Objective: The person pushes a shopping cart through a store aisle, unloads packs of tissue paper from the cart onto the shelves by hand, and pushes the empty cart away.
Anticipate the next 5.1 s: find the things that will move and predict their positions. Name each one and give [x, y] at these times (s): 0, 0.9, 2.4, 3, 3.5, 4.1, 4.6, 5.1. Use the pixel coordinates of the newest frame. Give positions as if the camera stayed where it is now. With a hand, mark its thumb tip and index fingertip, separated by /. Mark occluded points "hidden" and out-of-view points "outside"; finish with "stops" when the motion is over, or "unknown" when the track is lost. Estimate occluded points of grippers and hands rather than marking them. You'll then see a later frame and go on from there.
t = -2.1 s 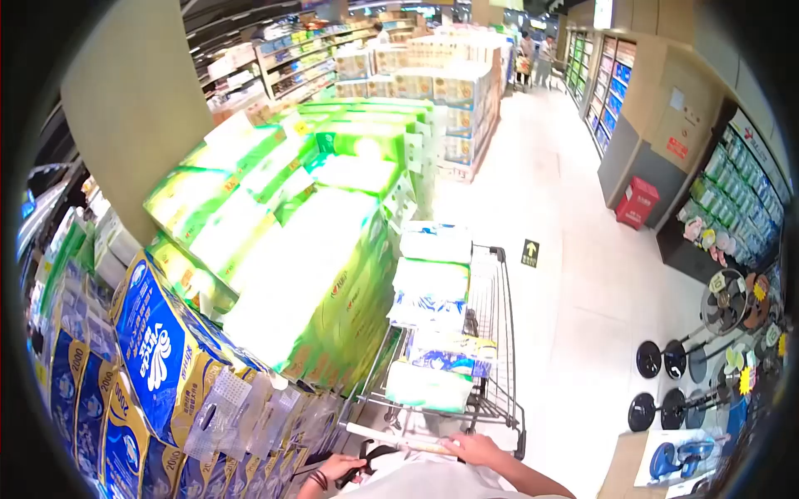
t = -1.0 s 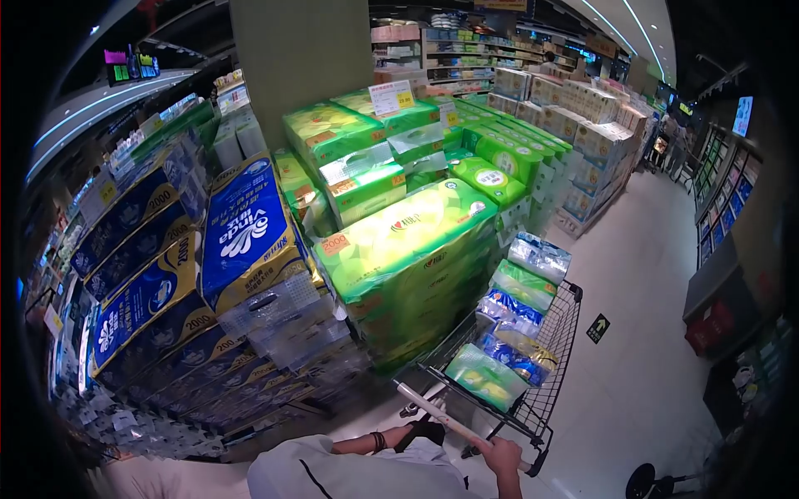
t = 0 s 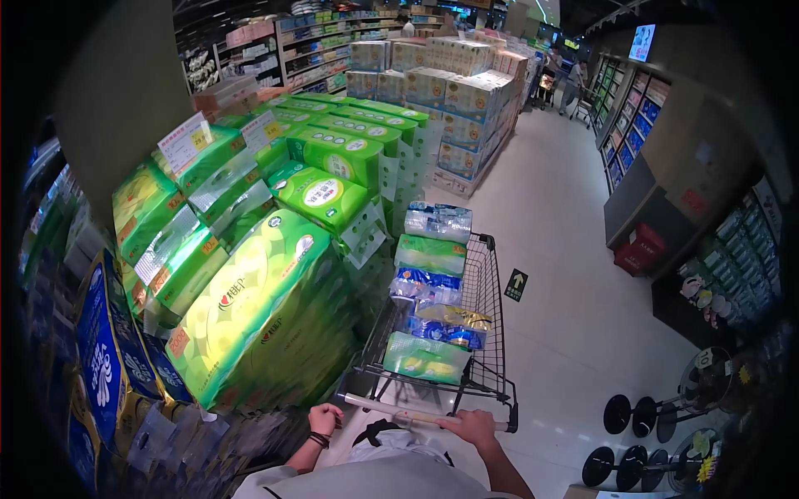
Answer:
wire shopping cart: [439, 324] [485, 259] [498, 220] [491, 203] [478, 175] [426, 142] [375, 126] [340, 111]
left hand: [332, 414]/[341, 416] [468, 352]/[456, 355] [421, 300]/[420, 304] [424, 279]/[422, 283] [438, 237]/[438, 241] [431, 233]/[430, 237] [409, 206]/[408, 210] [402, 204]/[403, 209]
right hand: [440, 425]/[461, 424] [535, 317]/[538, 326] [577, 229]/[573, 240] [569, 204]/[573, 218] [550, 172]/[554, 182] [478, 137]/[480, 137] [419, 123]/[423, 120] [374, 108]/[377, 105]

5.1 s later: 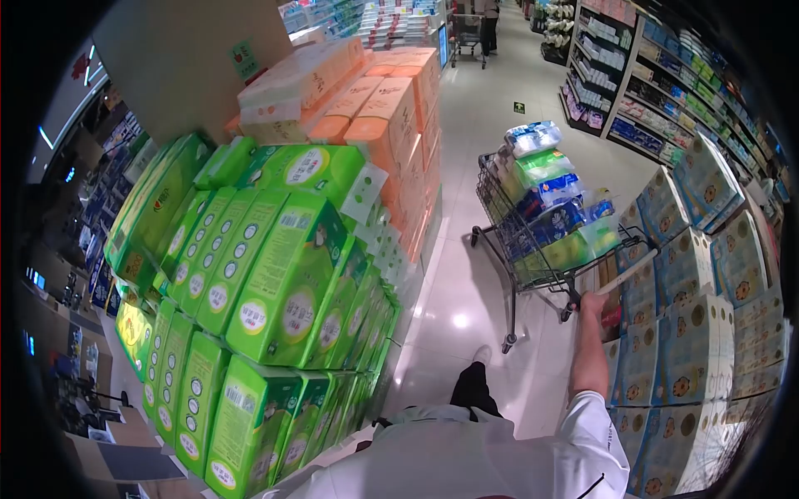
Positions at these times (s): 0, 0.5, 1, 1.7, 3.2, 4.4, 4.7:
wire shopping cart: [547, 231] [551, 167] [543, 149] [542, 154] [474, 97] [392, 67] [382, 60]
left hand: [383, 424]/[383, 424] [436, 320]/[432, 321] [433, 276]/[431, 281] [437, 204]/[435, 207] [464, 152]/[465, 158] [427, 86]/[425, 87] [404, 83]/[403, 86]
right hand: [588, 293]/[604, 291] [586, 223]/[601, 223] [594, 196]/[607, 190] [615, 166]/[621, 173] [533, 92]/[535, 94] [438, 68]/[438, 71] [417, 57]/[413, 55]

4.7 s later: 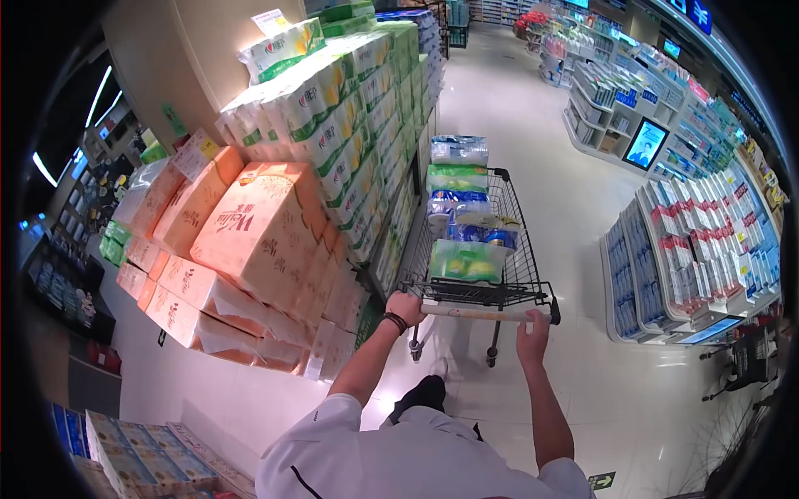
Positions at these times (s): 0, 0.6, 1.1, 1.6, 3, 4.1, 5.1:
wire shopping cart: [477, 243] [472, 179] [474, 147] [475, 121] [466, 84] [458, 59] [458, 59]
light green six-pack of tissues: [406, 44] [406, 44] [406, 44] [406, 44] [406, 44] [403, 42] [436, 67]
left hand: [420, 311]/[415, 311] [423, 238]/[419, 237] [430, 197]/[426, 198] [442, 163]/[439, 164] [446, 110]/[445, 110] [442, 129]/[439, 130] [434, 64]/[417, 74]
right hand: [522, 323]/[527, 313] [514, 240]/[519, 251] [511, 192]/[517, 207] [512, 156]/[518, 170] [497, 100]/[496, 104] [416, 49]/[411, 49] [449, 70]/[444, 79]

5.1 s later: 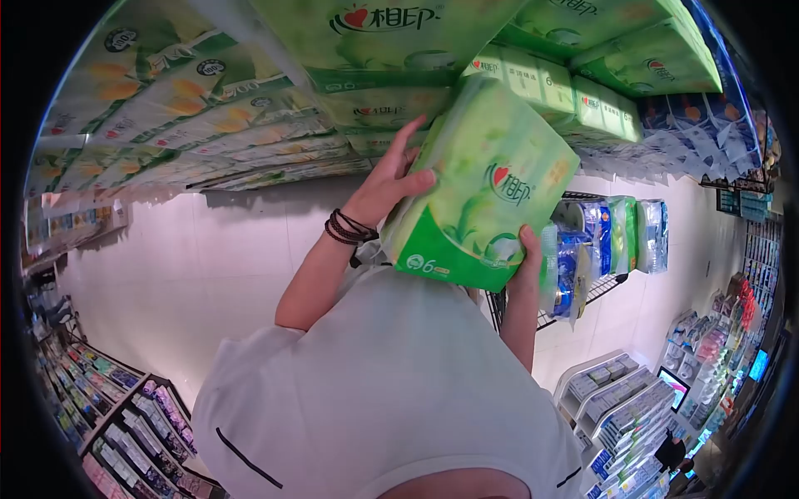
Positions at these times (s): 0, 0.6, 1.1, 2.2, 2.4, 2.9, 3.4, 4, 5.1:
light green six-pack of tissues: [484, 185] [466, 198] [452, 188] [451, 206] [462, 205] [482, 232] [560, 247] [552, 246] [552, 244]
left hand: [438, 182]/[425, 122] [420, 191]/[413, 144] [382, 166]/[393, 149] [397, 174]/[435, 183] [396, 154]/[445, 158] [428, 168]/[439, 149] [482, 301]/[489, 220] [483, 294]/[486, 217] [477, 289]/[490, 214]
right hand: [525, 228]/[514, 208] [507, 231]/[511, 205] [480, 295]/[521, 204] [523, 200]/[492, 190] [529, 207]/[496, 194] [552, 232]/[530, 225] [620, 211]/[594, 202] [593, 211]/[583, 210] [606, 211]/[580, 203]

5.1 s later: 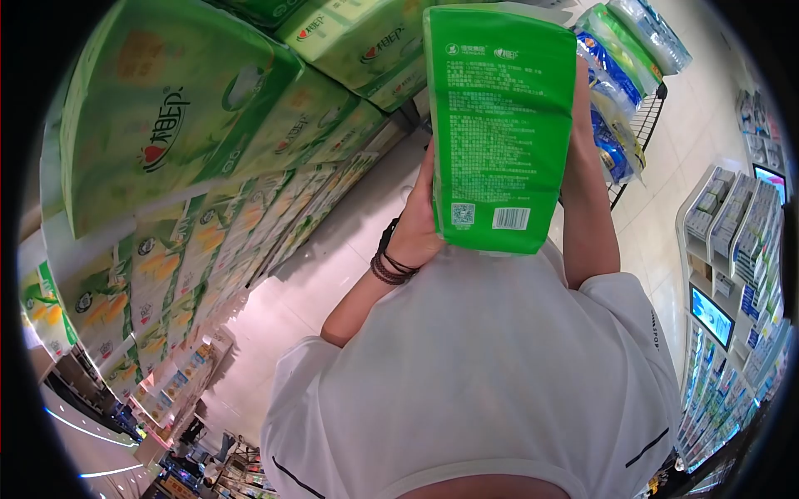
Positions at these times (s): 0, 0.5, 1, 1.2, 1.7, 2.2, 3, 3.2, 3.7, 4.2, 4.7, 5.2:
light green six-pack of tissues: [499, 127] [497, 128] [496, 129] [495, 130] [495, 131] [575, 122] [644, 226] [670, 240] [648, 190] [644, 179] [689, 188] outside
left hand: [479, 225]/[442, 138] [478, 228]/[441, 142] [480, 228]/[440, 144] [480, 225]/[441, 145] [481, 228]/[441, 147] [496, 272]/[479, 96] [614, 198]/[617, 180] [590, 181]/[594, 171] [608, 197]/[612, 191] [647, 213]/[640, 185] [694, 215]/[697, 120] outside
right hand: [543, 34]/[512, 50] [540, 38]/[512, 54] [539, 40]/[512, 58] [540, 42]/[513, 64] [538, 43]/[512, 63] [727, 108]/[666, 66] [660, 267]/[656, 250] [675, 271]/[675, 274] [660, 202]/[674, 221] [654, 202]/[680, 220] [690, 260]/[688, 241] unknown

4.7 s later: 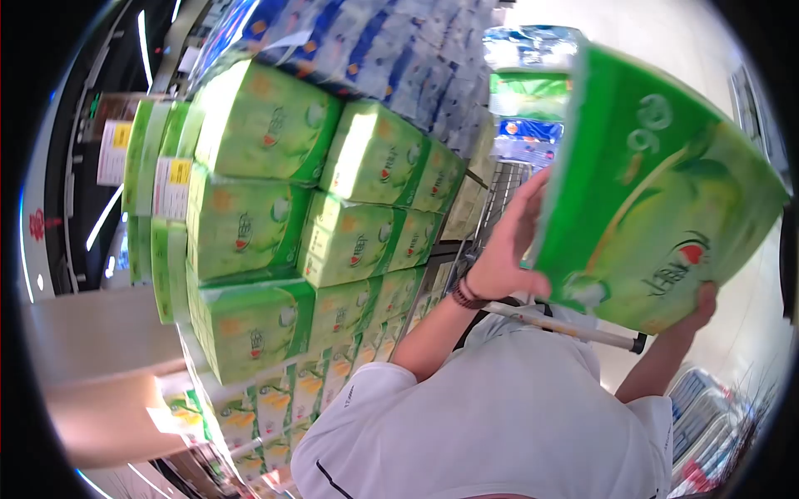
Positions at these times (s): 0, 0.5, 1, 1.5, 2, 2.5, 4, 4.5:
wire shopping cart: [512, 200] [512, 200] [512, 200] [512, 200] [512, 200] [512, 200] [567, 174] [608, 119]
light green six-pack of tissues: [649, 200] [286, 195] [301, 170] [419, 222] [422, 235] [272, 124] [258, 120] [258, 120]
left hand: [557, 295]/[539, 167] [287, 281]/[242, 272] [252, 321]/[213, 306] [299, 302]/[258, 263] [346, 284]/[333, 266] [196, 317]/[164, 319] [493, 274]/[480, 280] [530, 200]/[517, 207]
right hand: [699, 274]/[699, 246] [284, 210]/[282, 163] [216, 235]/[216, 189] [429, 183]/[428, 181] [432, 187]/[425, 188] [256, 161]/[259, 133] [608, 292]/[609, 288] [635, 225]/[637, 225]

